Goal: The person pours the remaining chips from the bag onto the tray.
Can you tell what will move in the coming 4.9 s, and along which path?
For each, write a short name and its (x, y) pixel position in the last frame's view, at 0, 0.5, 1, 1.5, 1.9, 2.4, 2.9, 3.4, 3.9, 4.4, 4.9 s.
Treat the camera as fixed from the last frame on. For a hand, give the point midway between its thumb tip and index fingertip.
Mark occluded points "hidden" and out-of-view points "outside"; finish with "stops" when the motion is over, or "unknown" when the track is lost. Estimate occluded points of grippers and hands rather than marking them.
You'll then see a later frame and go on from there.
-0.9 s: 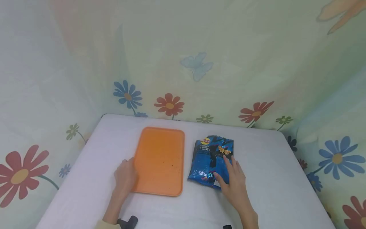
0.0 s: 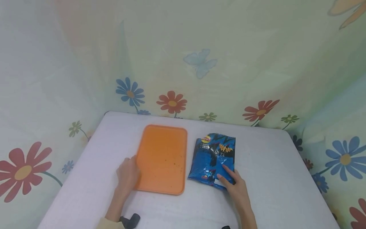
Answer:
blue chip bag: (213, 160) (212, 160) (212, 157) (212, 148) (202, 144) (190, 141) (183, 148) (182, 147) (181, 147) (183, 149) (184, 150)
right hand: (229, 170) (226, 171) (227, 170) (228, 166) (221, 163) (212, 157) (203, 159) stops

